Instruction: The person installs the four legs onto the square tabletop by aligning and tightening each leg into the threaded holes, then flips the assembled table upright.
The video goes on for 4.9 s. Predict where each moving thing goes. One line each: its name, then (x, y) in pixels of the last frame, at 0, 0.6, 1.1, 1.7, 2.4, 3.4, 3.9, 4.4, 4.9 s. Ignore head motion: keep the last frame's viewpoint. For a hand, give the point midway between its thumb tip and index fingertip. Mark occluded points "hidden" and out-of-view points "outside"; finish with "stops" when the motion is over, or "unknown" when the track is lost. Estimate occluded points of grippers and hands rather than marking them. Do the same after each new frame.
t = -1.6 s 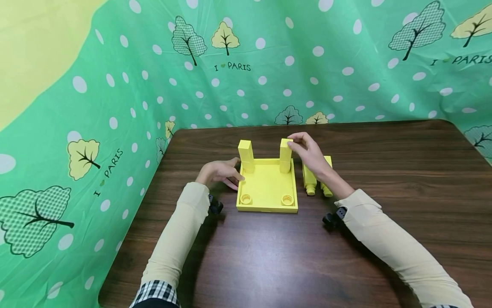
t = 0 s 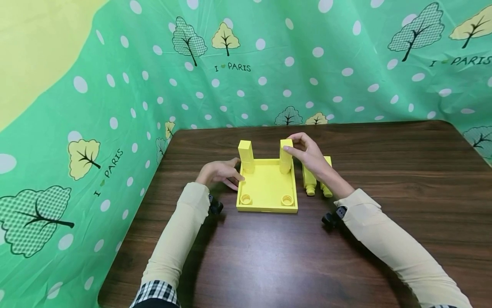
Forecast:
right hand: (294, 143) (294, 143) (294, 143) (295, 142) (327, 135) (344, 148) (342, 154) (336, 161) (334, 163)

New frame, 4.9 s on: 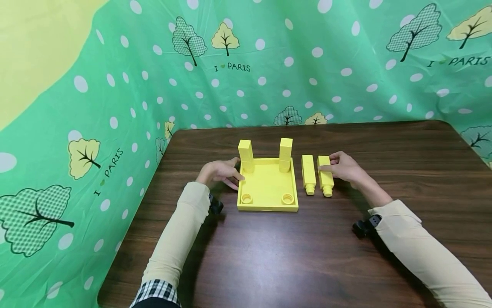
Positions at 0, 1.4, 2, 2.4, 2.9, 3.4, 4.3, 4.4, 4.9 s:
yellow square table leg: (325, 175) (325, 170) (321, 160) (312, 156) (293, 160) (277, 164) (252, 178) (250, 179) (243, 181)
right hand: (333, 162) (336, 153) (333, 142) (327, 137) (307, 141) (291, 149) (263, 167) (261, 167) (255, 172)

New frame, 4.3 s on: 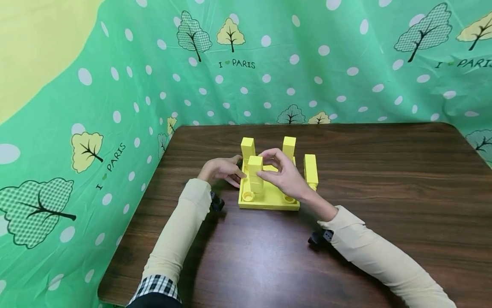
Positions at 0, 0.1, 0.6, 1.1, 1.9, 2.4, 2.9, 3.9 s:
yellow square table leg: (256, 176) (254, 177) (247, 179) (244, 184) stops
right hand: (267, 165) (264, 166) (258, 170) (253, 176) (244, 171) (247, 173) stops

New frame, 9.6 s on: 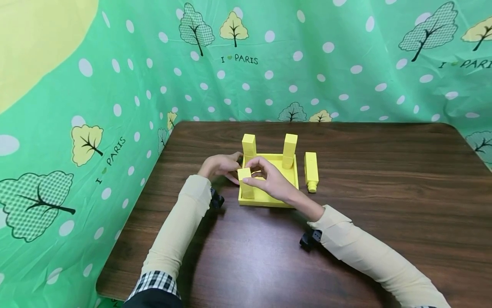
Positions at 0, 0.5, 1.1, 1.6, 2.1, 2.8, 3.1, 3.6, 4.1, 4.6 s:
right hand: (252, 174) (251, 169) (249, 171) (248, 173) (248, 176) (250, 176) (257, 164) (286, 139) (313, 132) (324, 138)

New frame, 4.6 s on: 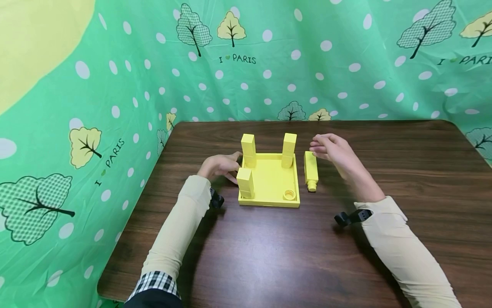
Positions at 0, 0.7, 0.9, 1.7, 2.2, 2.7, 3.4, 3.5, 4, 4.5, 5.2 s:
yellow square table leg: (311, 171) (311, 171) (311, 171) (312, 170) (313, 170) (316, 169) (314, 159) (313, 159) (308, 159) (299, 167) (292, 179)
right hand: (323, 137) (330, 141) (329, 145) (320, 156) (320, 157) (324, 153) (324, 141) (323, 140) (318, 143) (311, 154) (303, 168)

